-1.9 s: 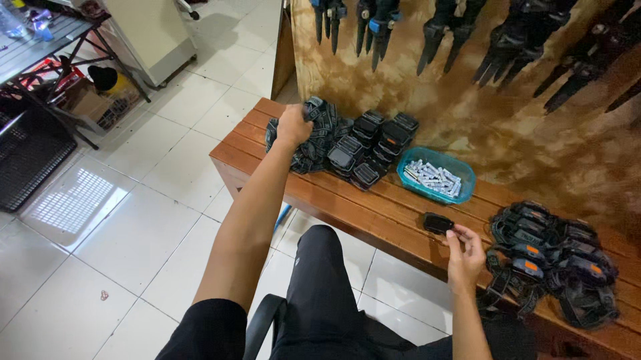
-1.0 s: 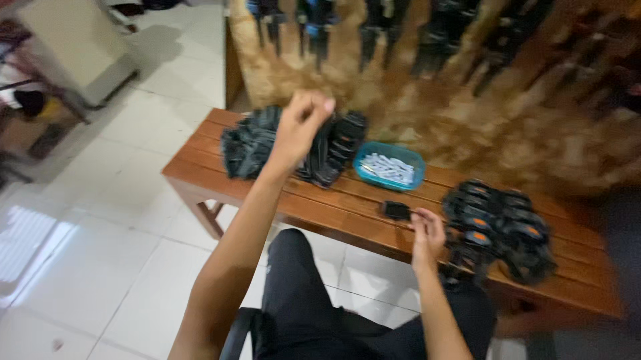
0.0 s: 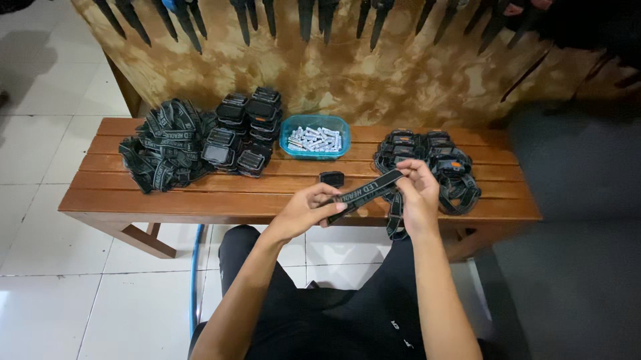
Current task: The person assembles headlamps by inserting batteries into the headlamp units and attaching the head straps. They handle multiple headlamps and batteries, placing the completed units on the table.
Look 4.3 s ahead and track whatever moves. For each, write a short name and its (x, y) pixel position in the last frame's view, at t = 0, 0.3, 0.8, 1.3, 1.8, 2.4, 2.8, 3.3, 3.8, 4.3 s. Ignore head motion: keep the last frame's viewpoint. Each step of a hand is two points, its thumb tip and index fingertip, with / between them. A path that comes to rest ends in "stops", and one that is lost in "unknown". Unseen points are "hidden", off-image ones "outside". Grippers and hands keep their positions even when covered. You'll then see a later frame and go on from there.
gray lettered head strap: (363, 194) (354, 189) (338, 189) (342, 198) (344, 197) (360, 228) (356, 235) (358, 228) (346, 224) (348, 222)
left hand: (343, 208)/(342, 196) (325, 196)/(322, 171) (307, 184)/(299, 160) (319, 188)/(311, 158) (319, 192)/(314, 167) (346, 218)/(351, 209) (352, 228)/(354, 223) (340, 227)/(337, 213) (302, 195)/(303, 181) (314, 200)/(344, 220)
right hand: (396, 177)/(400, 165) (393, 183)/(404, 168) (370, 204)/(376, 187) (373, 218)/(349, 210) (371, 218)/(361, 225) (381, 212)/(375, 218) (379, 210)/(375, 219) (389, 208)/(379, 194) (380, 224)/(372, 197) (386, 222)/(384, 201)

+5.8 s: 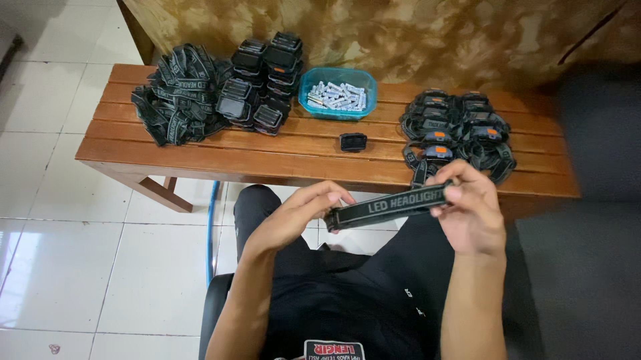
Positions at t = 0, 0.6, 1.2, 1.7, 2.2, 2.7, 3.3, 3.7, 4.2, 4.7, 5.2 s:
gray lettered head strap: (387, 208) (379, 192) (387, 202) (366, 198) (367, 199) (389, 216) (404, 209) (392, 209) (364, 203) (358, 189) (381, 203)
left hand: (338, 191)/(355, 198) (344, 204)/(339, 166) (368, 191)/(361, 207) (326, 175)/(331, 183) (335, 198)/(328, 191) (382, 243)/(372, 239) (389, 223)/(379, 239) (380, 218)/(373, 177) (334, 181)/(335, 172) (355, 193)/(351, 182) (357, 147)/(348, 130)
right hand: (448, 191)/(436, 181) (415, 202)/(416, 169) (384, 211)/(379, 179) (402, 204)/(398, 170) (399, 218)/(395, 180) (420, 191)/(435, 189) (411, 183)/(405, 176) (390, 205)/(383, 189) (390, 191)/(378, 181) (370, 194)/(360, 177) (384, 182)/(380, 182)

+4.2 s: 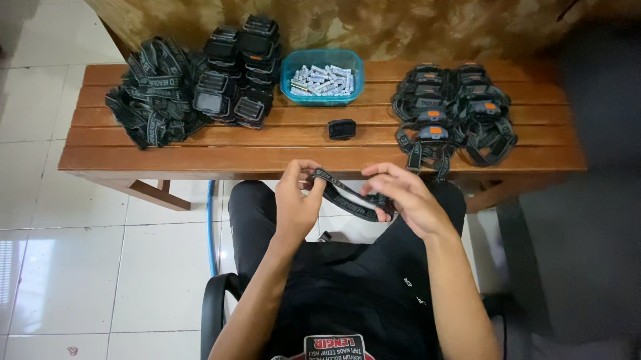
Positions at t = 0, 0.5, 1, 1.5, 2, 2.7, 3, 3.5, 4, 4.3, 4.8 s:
black headlamp unit: (342, 129) (342, 129) (339, 130) (350, 155) (360, 189) (352, 187) (354, 193) (351, 200) (352, 196) (361, 189) (377, 189)
gray lettered head strap: (351, 198) (345, 183) (369, 196) (365, 197) (370, 215) (373, 225) (375, 234) (369, 223) (370, 218) (364, 215) (352, 212)
left hand: (318, 177)/(319, 167) (343, 187)/(338, 176) (343, 136)/(332, 119) (352, 144)/(355, 146) (369, 185)/(375, 180) (362, 194)/(360, 188) (363, 200)/(365, 197) (356, 191)/(365, 205) (357, 189)/(363, 194) (357, 191)/(348, 173) (338, 187)/(348, 198)
right hand: (376, 185)/(364, 173) (357, 187)/(345, 170) (371, 174)/(367, 174) (375, 188)/(362, 190) (372, 186)/(364, 174) (373, 195)/(374, 168) (382, 203)/(369, 174) (386, 188)/(387, 171) (371, 208)/(370, 170) (362, 203)/(366, 181) (373, 210)/(382, 172)

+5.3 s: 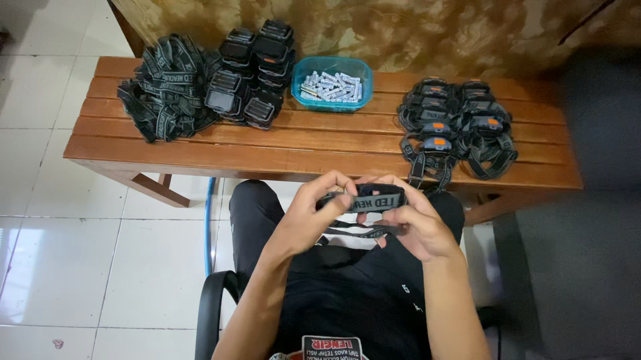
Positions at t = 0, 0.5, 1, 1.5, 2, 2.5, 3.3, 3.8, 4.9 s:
black headlamp unit: (382, 195) (387, 198) (389, 202) (405, 190) (445, 181) (525, 175) (510, 146) (522, 144) (517, 145)
gray lettered head strap: (356, 215) (352, 216) (356, 212) (358, 200) (393, 197) (487, 196) (500, 173) stops
left hand: (349, 199)/(357, 196) (355, 199)/(357, 205) (351, 181)/(351, 184) (353, 201)/(348, 171) (381, 219)/(368, 176) (476, 254)/(463, 208) (502, 211)/(494, 195) (464, 212)/(467, 209) (480, 165)/(474, 154)
right hand: (380, 215)/(369, 185) (375, 208)/(370, 184) (375, 194)/(372, 198) (388, 198)/(392, 178) (427, 182)/(444, 160) (505, 175)/(526, 161) (503, 155)/(508, 132) (515, 155)/(520, 134) (520, 159)/(520, 134)

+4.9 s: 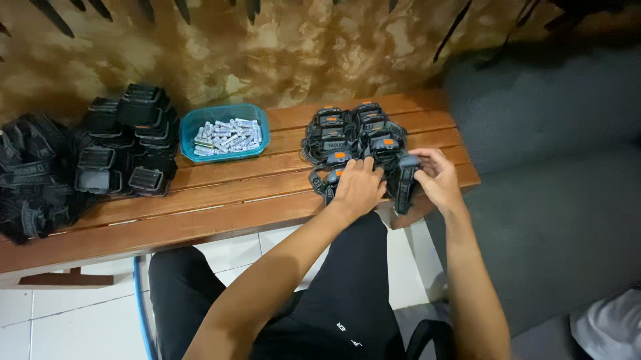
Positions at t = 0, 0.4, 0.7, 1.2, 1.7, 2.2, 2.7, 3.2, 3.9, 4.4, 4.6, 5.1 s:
black headlamp unit: (409, 162) (396, 158) (397, 160) (391, 162) stops
black headlamp unit with open cover: (146, 180) (146, 180) (146, 180) (146, 180) (146, 180) (146, 180) (146, 180) (149, 181) (151, 182) (242, 195) (250, 195) (259, 188)
left hand: (384, 185)/(377, 175) (384, 185)/(380, 177) (385, 186)/(378, 179) (384, 198)/(383, 185) (275, 238)/(276, 228) (234, 206)/(208, 187) (174, 195)/(158, 184) (159, 187)/(124, 170) (162, 186)/(123, 175) (252, 208)/(222, 190) (259, 208)/(233, 189) (265, 201)/(244, 181)
right hand: (415, 174)/(409, 151) (403, 170)/(398, 146) (403, 171)/(394, 150) (396, 175)/(396, 155) (414, 172)/(416, 160) (246, 198)/(251, 172) (248, 196)/(253, 174) (249, 196)/(254, 177) (250, 197)/(255, 177) (256, 193)/(258, 177) (263, 190)/(259, 179) (258, 191)/(259, 173)

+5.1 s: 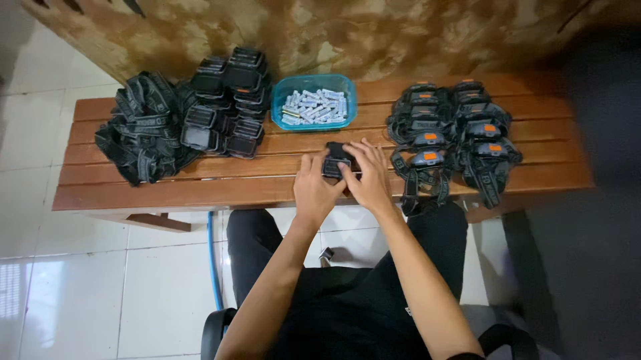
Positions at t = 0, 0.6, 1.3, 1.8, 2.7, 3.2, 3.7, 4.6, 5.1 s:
small white battery: hidden hidden hidden hidden hidden hidden hidden (327, 124) (350, 150)
left hand: (346, 175)/(329, 152) (335, 160)/(330, 148) (332, 162)/(327, 149) (327, 163)/(324, 150) (324, 164)/(317, 145) (326, 163)/(320, 148) (308, 118)/(316, 111) (337, 126)/(337, 118) (352, 154)/(348, 145)
right hand: (341, 164)/(344, 146) (350, 164)/(353, 142) (350, 165)/(350, 138) (346, 167)/(354, 140) (338, 171)/(343, 145) (338, 170)/(343, 147) (343, 163)/(349, 151) (345, 160)/(354, 147) (357, 158)/(352, 158)

